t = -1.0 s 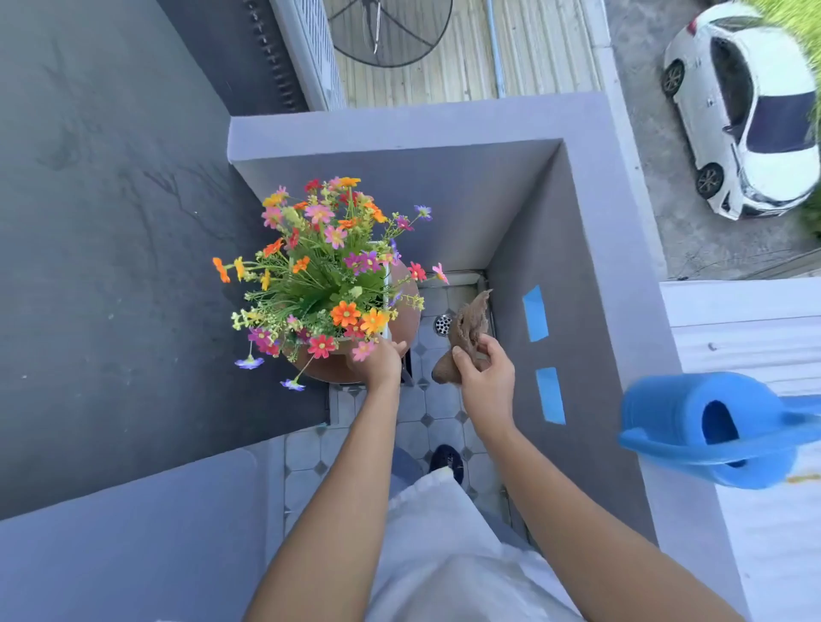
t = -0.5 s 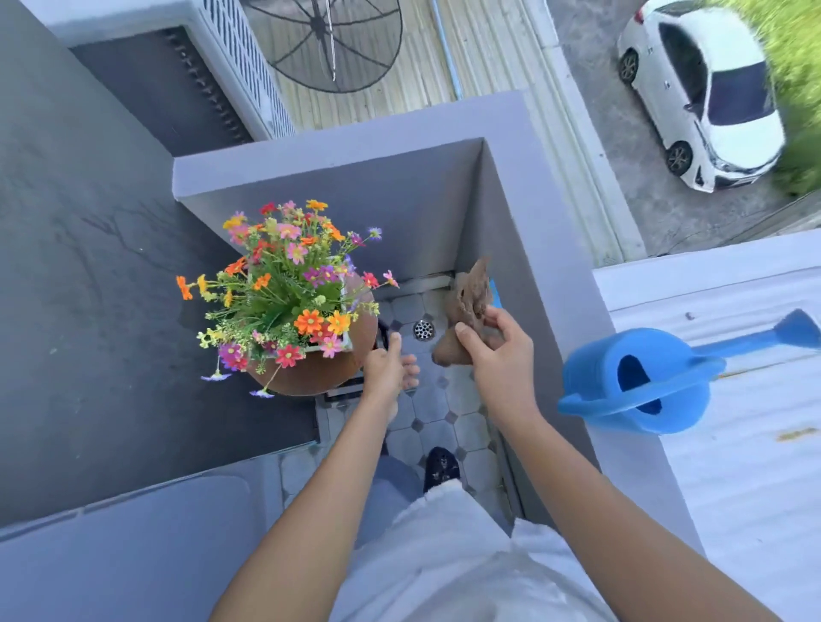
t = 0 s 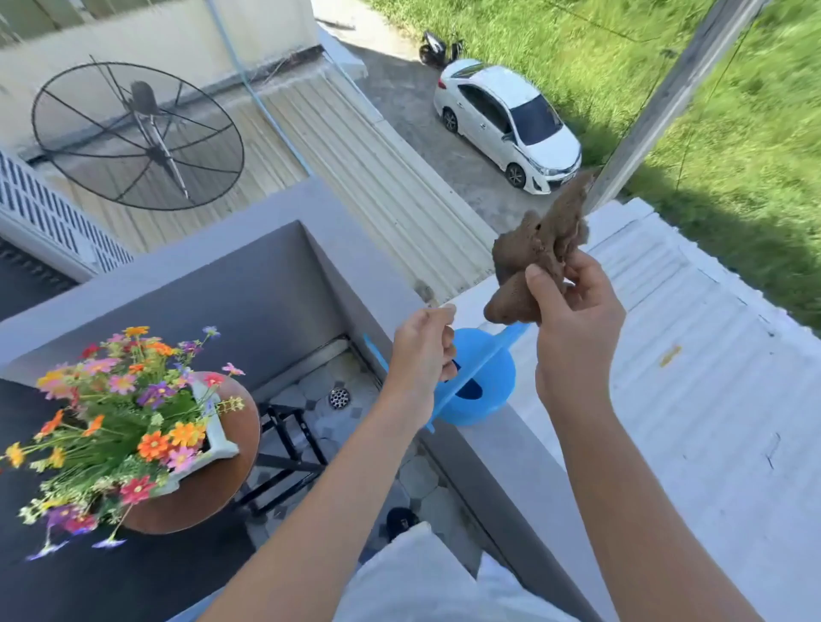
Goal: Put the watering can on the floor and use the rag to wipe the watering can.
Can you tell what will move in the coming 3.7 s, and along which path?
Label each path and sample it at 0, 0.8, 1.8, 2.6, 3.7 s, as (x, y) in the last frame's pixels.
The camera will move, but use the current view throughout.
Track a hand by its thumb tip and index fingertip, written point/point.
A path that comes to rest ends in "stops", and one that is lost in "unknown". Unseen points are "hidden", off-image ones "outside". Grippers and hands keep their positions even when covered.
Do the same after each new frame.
brown rag: (539, 250) (544, 301) (369, 414) (368, 408) (332, 403)
blue plastic watering can: (471, 375) (430, 370) (344, 425) (345, 413) (346, 409)
left hand: (450, 314)/(445, 330) (442, 346)/(455, 356) (344, 419)/(346, 430) (341, 398)/(336, 405) (343, 425)/(331, 408)
right hand: (533, 269)/(546, 251) (536, 310)/(547, 298) (369, 418)/(373, 412) (369, 413)/(372, 404) (349, 422)/(344, 404)

